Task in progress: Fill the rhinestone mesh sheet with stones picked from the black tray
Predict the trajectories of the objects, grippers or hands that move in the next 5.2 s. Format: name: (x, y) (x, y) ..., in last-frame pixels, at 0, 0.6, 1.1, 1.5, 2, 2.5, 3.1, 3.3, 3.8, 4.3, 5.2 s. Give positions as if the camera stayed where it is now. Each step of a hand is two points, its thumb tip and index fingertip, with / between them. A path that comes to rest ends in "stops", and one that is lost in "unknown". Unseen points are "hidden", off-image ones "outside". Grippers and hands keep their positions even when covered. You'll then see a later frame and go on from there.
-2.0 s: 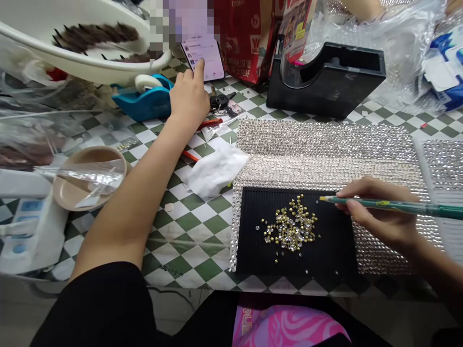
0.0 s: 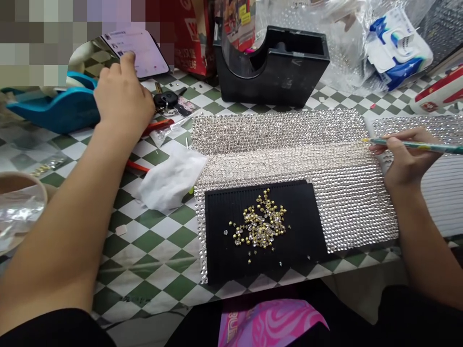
green rhinestone picker pen: (416, 146) (417, 141) (342, 225) (338, 227) (336, 227) (413, 146) (422, 131) (419, 132) (393, 124) (408, 127) (337, 215)
right hand: (384, 141)/(391, 143) (392, 142)/(392, 139) (302, 222)/(296, 222) (300, 224)/(294, 225) (299, 224)/(293, 225) (390, 148)/(385, 142) (393, 129)/(397, 128) (391, 124)/(390, 118) (364, 127)/(370, 117) (369, 128)/(380, 114) (315, 209)/(305, 201)

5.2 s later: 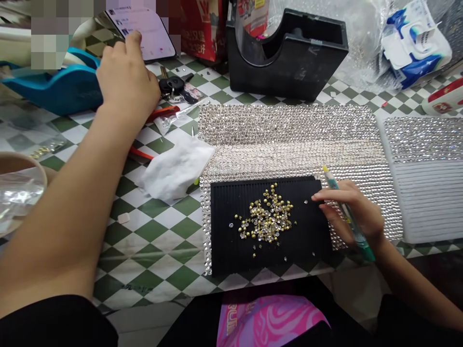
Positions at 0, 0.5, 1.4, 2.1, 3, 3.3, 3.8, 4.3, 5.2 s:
green rhinestone picker pen: (347, 212) (375, 220) (426, 147) (425, 150) (362, 232) (279, 252) (241, 232) (242, 230) (296, 236)
left hand: (149, 72)/(137, 35) (149, 72)/(136, 34) (149, 69)/(144, 57) (150, 71)/(146, 55) (147, 75)/(139, 59) (148, 73)/(140, 59) stops
right hand: (323, 206)/(315, 197) (332, 205)/(322, 208) (400, 142)/(393, 140) (401, 143)/(395, 137) (319, 218)/(308, 215) (266, 269)/(261, 245) (234, 260)/(221, 225) (236, 262)/(220, 223) (282, 250)/(268, 226)

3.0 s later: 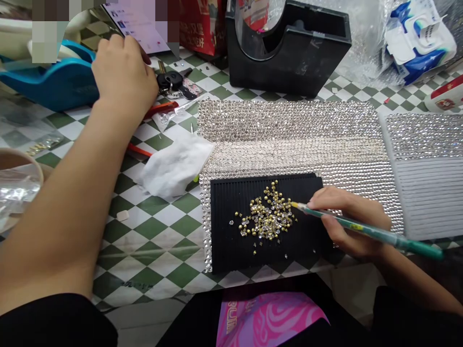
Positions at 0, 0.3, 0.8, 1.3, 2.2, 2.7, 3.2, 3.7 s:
green rhinestone picker pen: (364, 229) (279, 250) (241, 229) (242, 227) (297, 233) (383, 171) (363, 174) (354, 204)
right hand: (321, 215)/(309, 212) (266, 266)/(261, 242) (234, 257)/(221, 223) (236, 260)/(220, 221) (283, 247)/(269, 224) (343, 162)/(321, 155) (312, 184)/(309, 188) (308, 205)/(306, 210)

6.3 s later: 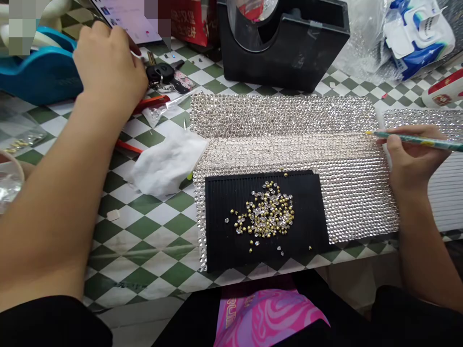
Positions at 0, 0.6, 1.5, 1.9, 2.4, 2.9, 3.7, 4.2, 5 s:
green rhinestone picker pen: (418, 140) (367, 221) (425, 146) (420, 144) (414, 143) (368, 218) (358, 217) (356, 219) hidden
right hand: (387, 135)/(391, 135) (319, 215)/(313, 205) (397, 142)/(400, 140) (386, 139)/(391, 134) (381, 140)/(384, 134) (319, 210)/(314, 200) (310, 211)/(307, 208) (310, 210)/(306, 209) unknown

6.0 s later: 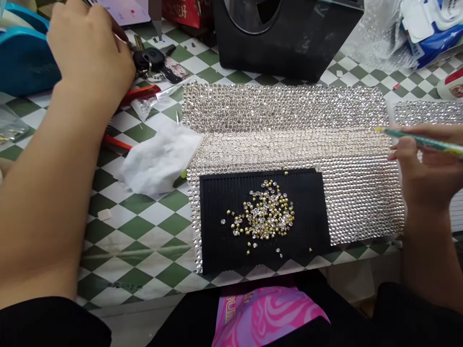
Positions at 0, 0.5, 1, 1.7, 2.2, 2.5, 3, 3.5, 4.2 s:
green rhinestone picker pen: (425, 141) (353, 221) (427, 143) (415, 137) (418, 139) (421, 139) (369, 225) (375, 212) (418, 137)
right hand: (389, 147)/(396, 132) (307, 207)/(296, 201) (398, 149)/(411, 133) (382, 137)/(386, 126) (386, 137)/(387, 128) (391, 137)/(393, 129) (314, 216)/(306, 208) (318, 200)/(315, 189) (382, 136)/(385, 128)

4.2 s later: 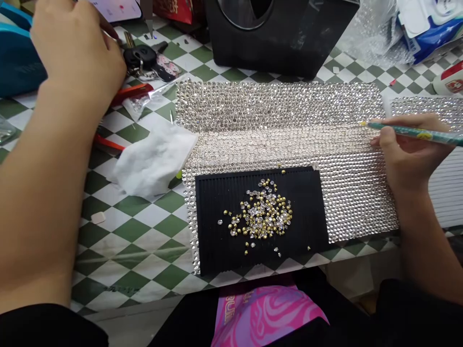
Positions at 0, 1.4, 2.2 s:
green rhinestone picker pen: (416, 133) (399, 185) (354, 207)
right hand: (380, 132)/(382, 124) (352, 185)/(361, 170) (305, 202)/(295, 197)

